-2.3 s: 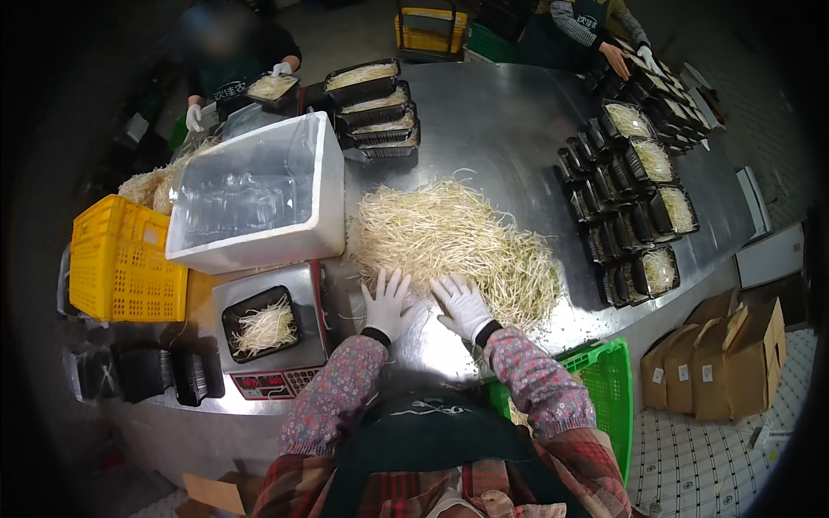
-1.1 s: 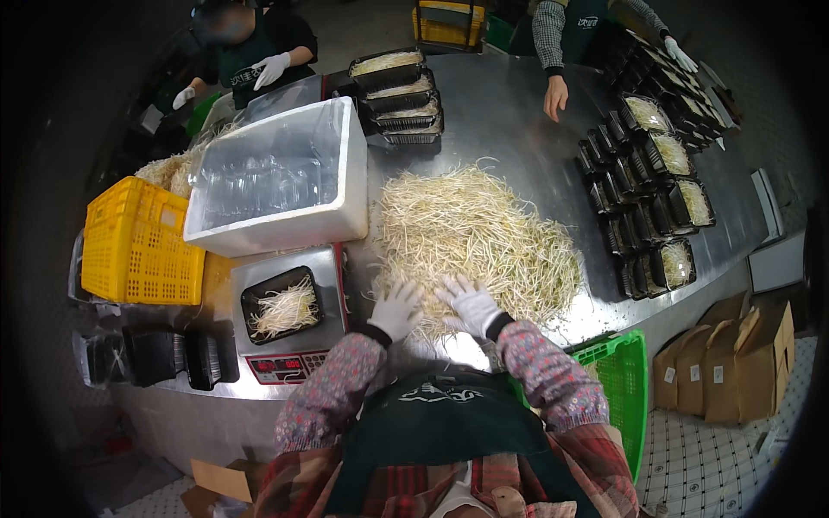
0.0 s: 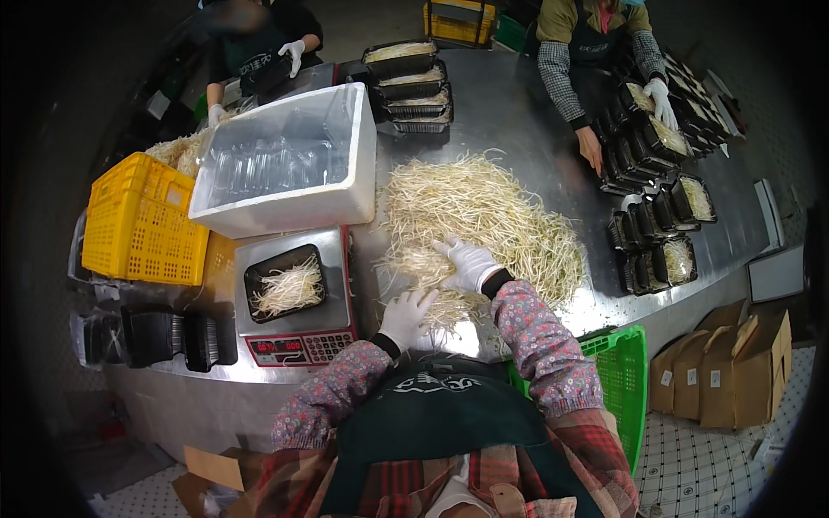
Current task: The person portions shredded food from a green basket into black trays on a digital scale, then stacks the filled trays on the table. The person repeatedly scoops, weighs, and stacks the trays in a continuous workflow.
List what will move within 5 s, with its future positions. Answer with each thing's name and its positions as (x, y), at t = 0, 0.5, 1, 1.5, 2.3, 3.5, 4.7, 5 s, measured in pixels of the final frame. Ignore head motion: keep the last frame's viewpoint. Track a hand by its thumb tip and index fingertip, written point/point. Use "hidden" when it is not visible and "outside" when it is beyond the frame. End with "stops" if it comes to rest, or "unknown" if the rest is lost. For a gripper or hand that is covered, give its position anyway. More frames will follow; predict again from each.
handful of bean sprouts: (430, 278) (433, 272) (440, 285) (427, 289) (423, 263) (299, 283) stops
left hand: (427, 327)/(432, 294) (424, 293)/(412, 259) (405, 302)/(411, 287) (409, 317)/(398, 293) (261, 321)/(242, 304) (284, 282)/(274, 261) (301, 296)/(274, 260) (288, 318)/(240, 277)
right hand: (447, 282)/(442, 241) (456, 296)/(453, 248) (484, 254)/(488, 237) (435, 292)/(446, 232) (431, 282)/(435, 245) (293, 307)/(284, 269) (331, 237)/(333, 230) (295, 284)/(291, 271)

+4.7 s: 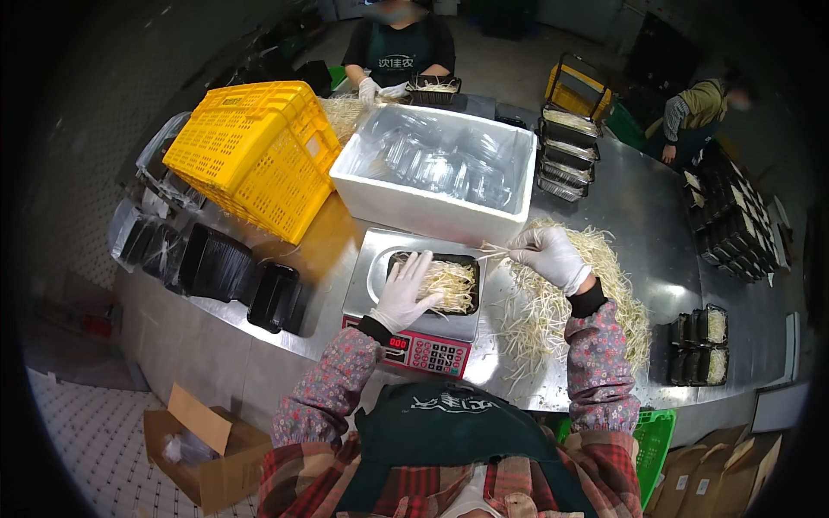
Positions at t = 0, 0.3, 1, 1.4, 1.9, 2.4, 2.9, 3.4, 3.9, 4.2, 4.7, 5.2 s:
left hand: (438, 297)/(425, 253) (421, 312)/(382, 254) (437, 307)/(433, 261) (438, 307)/(433, 263) (440, 309)/(432, 260) (394, 271)/(391, 250) (379, 287)/(368, 243) (407, 284)/(398, 246) (439, 290)/(441, 261) (435, 295)/(415, 250) (400, 272)/(386, 238) (353, 257)/(342, 226)
right hand: (508, 257)/(508, 252) (446, 284)/(444, 271) (477, 290)/(488, 254) (538, 253)/(555, 222) (572, 230)/(573, 226) (431, 273)/(434, 256) (481, 260)/(481, 224) (479, 294)/(477, 234) (486, 281)/(493, 278) (506, 255)/(506, 248) (447, 290)/(451, 244) (427, 295)/(440, 235)

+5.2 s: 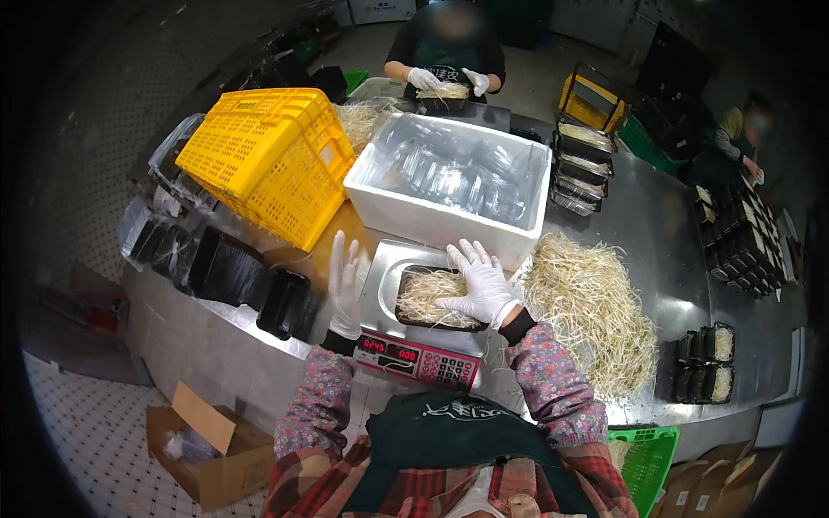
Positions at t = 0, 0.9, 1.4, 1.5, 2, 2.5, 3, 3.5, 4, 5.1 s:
handful of bean sprouts: (431, 298) (431, 298) (431, 298) (431, 298) (431, 298) (431, 298) (431, 298) (451, 293) (453, 304) (453, 304)
clear plastic lid: hidden hidden hidden hidden hidden hidden hidden hidden (493, 202) (397, 226)
left hand: (363, 271)/(353, 238) (447, 315)/(438, 270) (427, 335)/(387, 276) (425, 335)/(387, 276) (446, 312)/(449, 277) (438, 320)/(425, 267) (440, 324)/(412, 267) (456, 311)/(450, 269) (446, 310)/(454, 284) (428, 275)/(403, 210)
right hand: (437, 309)/(450, 249) (524, 290)/(531, 289) (461, 300)/(460, 281) (474, 307)/(469, 272) (484, 304)/(490, 296) (491, 271)/(491, 265) (468, 295)/(474, 270) (443, 295)/(455, 271) (497, 209)/(514, 198) (418, 284)/(425, 280)

